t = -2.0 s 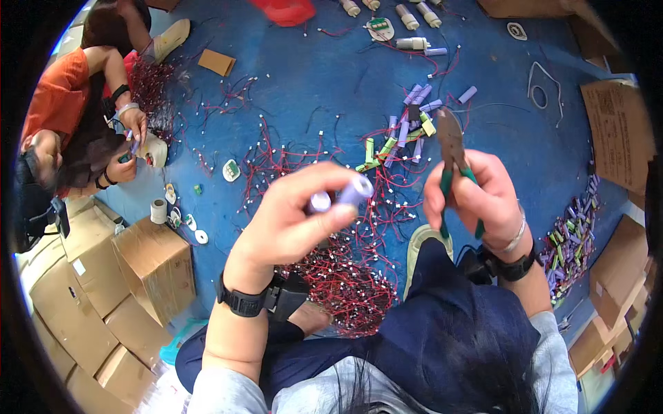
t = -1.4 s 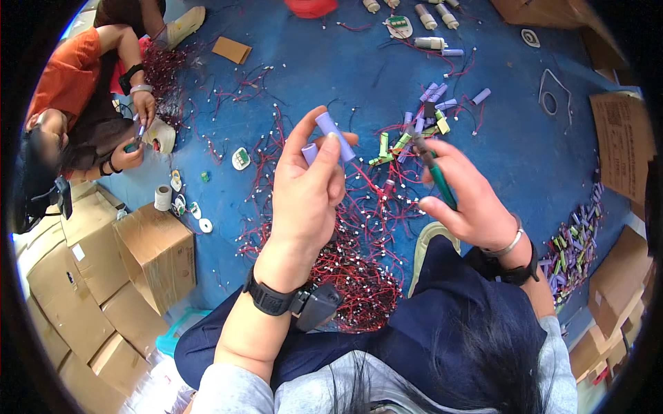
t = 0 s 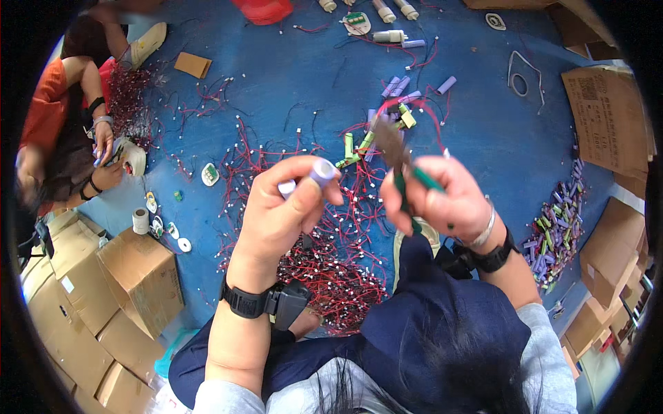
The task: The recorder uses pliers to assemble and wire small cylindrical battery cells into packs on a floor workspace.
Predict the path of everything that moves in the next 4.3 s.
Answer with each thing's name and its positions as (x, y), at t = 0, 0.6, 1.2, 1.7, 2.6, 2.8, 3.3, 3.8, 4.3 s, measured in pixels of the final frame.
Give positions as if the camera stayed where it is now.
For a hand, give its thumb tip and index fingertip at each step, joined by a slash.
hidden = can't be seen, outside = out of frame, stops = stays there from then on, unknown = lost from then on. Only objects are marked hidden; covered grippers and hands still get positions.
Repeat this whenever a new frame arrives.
green-handled pliers: (399, 160) (428, 189) (428, 173) (413, 183) (439, 168) (438, 158) (420, 187) (421, 212) (434, 211)
pair of purple battery cells: (309, 179) (386, 126) (354, 134) (345, 145) (366, 133) (365, 158) (359, 202) (329, 190) (339, 204)
purple battery cell: hidden hidden (375, 132) (377, 129) (381, 124) (389, 144) (384, 186) (360, 172) (360, 158)
left hand: (312, 181)/(330, 166) (398, 128)/(381, 127) (377, 142)/(371, 141) (365, 144)/(362, 145) (390, 130)/(379, 122) (393, 154)/(387, 136) (383, 193)/(389, 168) (355, 161)/(357, 144) (333, 157)/(347, 144)
right hand: (428, 202)/(399, 207) (439, 215)/(441, 201) (436, 197)/(441, 182) (419, 216)/(426, 202) (439, 198)/(449, 184) (442, 198)/(453, 176) (443, 212)/(455, 207) (443, 239)/(449, 222) (440, 256)/(450, 234)

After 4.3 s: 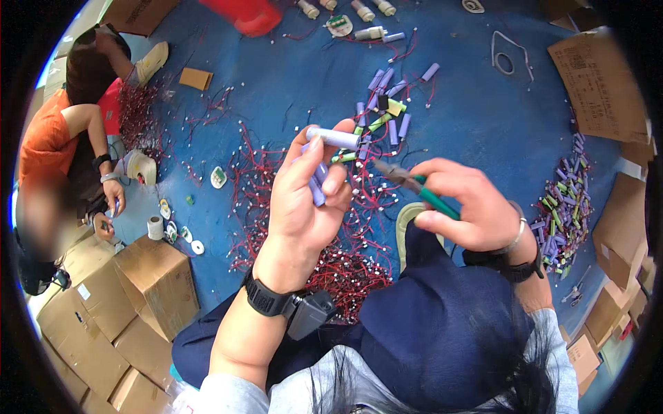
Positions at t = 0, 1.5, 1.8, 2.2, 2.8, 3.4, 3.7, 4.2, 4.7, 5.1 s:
green-handled pliers: (410, 181) (392, 211) (396, 193) (372, 193) (423, 190) (394, 157) (409, 139) (362, 170) (372, 169) (376, 173)
pair of purple battery cells: (318, 181) (157, 174) (150, 322) hidden hidden hidden hidden hidden hidden hidden
purple battery cell: (334, 138) (171, 164) (142, 310) hidden hidden hidden hidden hidden hidden hidden
green battery cell: hidden hidden hidden hidden hidden (321, 122) (325, 146) (319, 155) (324, 155) (335, 158)
left hand: (309, 139)/(320, 127) (161, 165)/(164, 160) (140, 314)/(141, 311) (121, 265)/(120, 263) (364, 128)/(358, 124) (311, 118)/(315, 104) (325, 140)/(321, 118) (329, 163)/(314, 141) (333, 161)/(317, 140) (332, 158)/(325, 142)
right hand: (421, 225)/(431, 204) (410, 225)/(401, 210) (414, 210)/(411, 192) (398, 214)/(391, 194) (431, 213)/(431, 197) (403, 184)/(409, 172) (410, 175)/(420, 154) (372, 205)/(378, 181) (381, 207)/(389, 183) (381, 212)/(387, 191)

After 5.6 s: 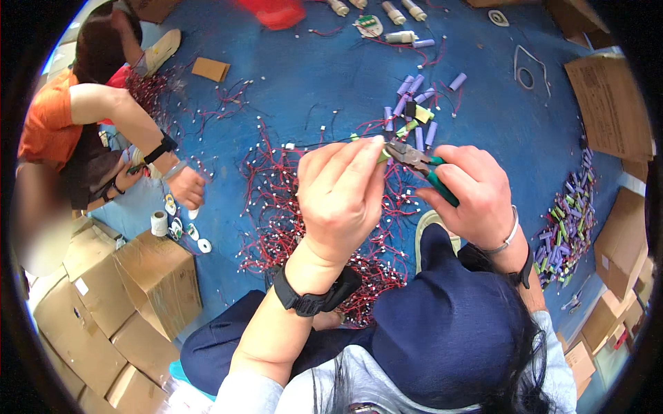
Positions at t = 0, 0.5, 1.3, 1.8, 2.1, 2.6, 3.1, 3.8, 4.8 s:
green-handled pliers: (418, 162) (425, 149) (395, 158) (369, 166) (378, 169) (385, 166) (398, 144) (387, 150) (416, 144)
green battery cell: (381, 155) hidden hidden (327, 158) (335, 166) (351, 164) (339, 158) (330, 152) (328, 181)
left hand: (373, 159)/(380, 138) (396, 157)/(392, 148) (373, 161)/(364, 148) (329, 165)/(321, 148) (337, 170)/(327, 151) (344, 169)/(345, 152) (348, 163)/(335, 145) (305, 145)/(316, 141) (325, 164)/(335, 162)
right hand: (426, 196)/(442, 180) (437, 163)/(442, 153) (387, 173)/(373, 150) (377, 199)/(382, 177) (385, 202)/(396, 177) (393, 198)/(407, 177) (398, 176)/(418, 167) (406, 169)/(422, 160) (419, 167)/(437, 161)

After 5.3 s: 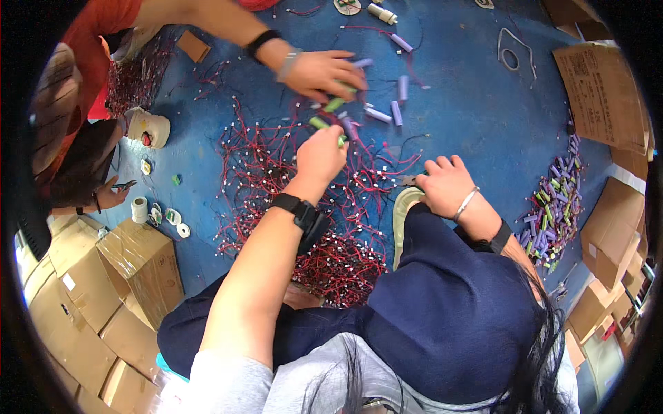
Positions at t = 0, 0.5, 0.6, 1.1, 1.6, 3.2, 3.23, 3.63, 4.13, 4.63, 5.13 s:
green-handled pliers: (410, 180) (370, 159) (352, 174) (367, 176) (358, 144) (384, 201) (382, 197) (401, 174) (386, 153) (379, 122) (371, 135)
green battery cell: (341, 140) (300, 169) (306, 158) (303, 162) (300, 168) (279, 158) (278, 159) (275, 119) (292, 140) (292, 148) (306, 157)
green battery cell: hidden (327, 146) (327, 146) (318, 156) (320, 149) (289, 163) (287, 163) (290, 158) (294, 150) (299, 139) (315, 145)
green battery cell: hidden (293, 132) (293, 132) (293, 132) (293, 132) (293, 132) (293, 132) (293, 132) (309, 133) (318, 133) (332, 138)
left hand: (346, 143)/(338, 136) (309, 174)/(305, 171) (318, 155)/(314, 152) (318, 155)/(321, 155) (321, 161)/(316, 139) (287, 152)/(290, 147) (285, 149)/(288, 146) (287, 123)/(287, 125) (315, 143)/(308, 134) (327, 150)/(321, 132) (340, 154)/(335, 130)
right hand: (428, 194)/(427, 186) (386, 172)/(385, 157) (369, 185)/(364, 171) (382, 197)/(382, 180) (366, 169)/(374, 150) (401, 212)/(399, 200) (400, 209)/(399, 196) (412, 194)/(415, 180) (397, 178)/(402, 162) (389, 144)/(397, 131) (380, 160)/(392, 146)

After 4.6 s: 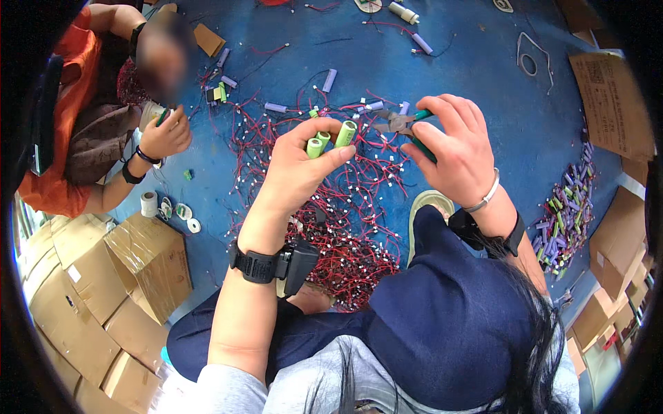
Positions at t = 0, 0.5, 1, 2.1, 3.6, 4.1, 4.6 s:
green-handled pliers: (404, 125) (396, 138) (412, 177) (417, 181) (343, 95) hidden hidden
green battery cell: (314, 148) (329, 158) (321, 169) (214, 152) (263, 180) (241, 115) (163, 194)
green battery cell: (322, 140) (339, 146) (342, 168) (222, 142) hidden hidden hidden
green battery cell: (345, 136) (360, 142) (366, 174) (218, 129) (222, 154) hidden hidden
left hand: (351, 152)/(344, 133) (364, 157)/(360, 132) (362, 192)/(372, 161) (204, 117)/(240, 101) (229, 116)/(249, 136) (259, 148)/(254, 131) (171, 213)/(172, 180)
right hand: (413, 148)/(423, 135) (405, 164)/(417, 151) (437, 198)/(425, 209) (433, 188)/(432, 183) (333, 117)/(360, 94) unknown

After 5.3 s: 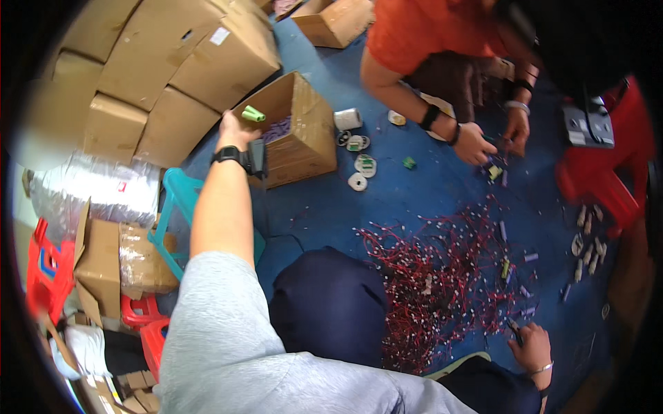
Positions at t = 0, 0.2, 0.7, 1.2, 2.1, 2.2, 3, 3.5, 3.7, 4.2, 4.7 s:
green-handled pliers: (515, 329) (520, 326) (498, 335) (539, 341) (539, 317) (541, 312) (538, 308) (530, 321) (485, 352) (514, 340) (538, 321)
purple battery cell: (526, 307) (526, 307) (526, 307) (521, 309) (550, 275) (549, 278) (536, 291) (505, 298) (521, 290) (539, 256) (529, 274)
purple battery cell: (523, 288) (523, 288) (523, 288) (523, 288) (523, 288) (523, 288) (523, 288) (523, 288) (523, 288) (541, 263) (526, 281)
left hand: (227, 107)/(246, 109) (330, 122)/(327, 126) (518, 280)/(517, 275) (520, 311)/(518, 302) (548, 270)/(550, 269) (547, 271)/(550, 271) (541, 297)/(535, 297) (509, 298)/(505, 300) (525, 296)/(524, 291) (541, 267)/(541, 258) (531, 282)/(534, 274)
right hand: (511, 345)/(519, 336) (511, 340)/(522, 321) (487, 355)/(497, 345) (531, 342)/(527, 344) (529, 336)/(530, 330) (528, 333)/(529, 327) (529, 322)/(534, 325) (524, 334)/(527, 337) (487, 363)/(487, 360) (502, 355)/(511, 350) (525, 334)/(529, 329)

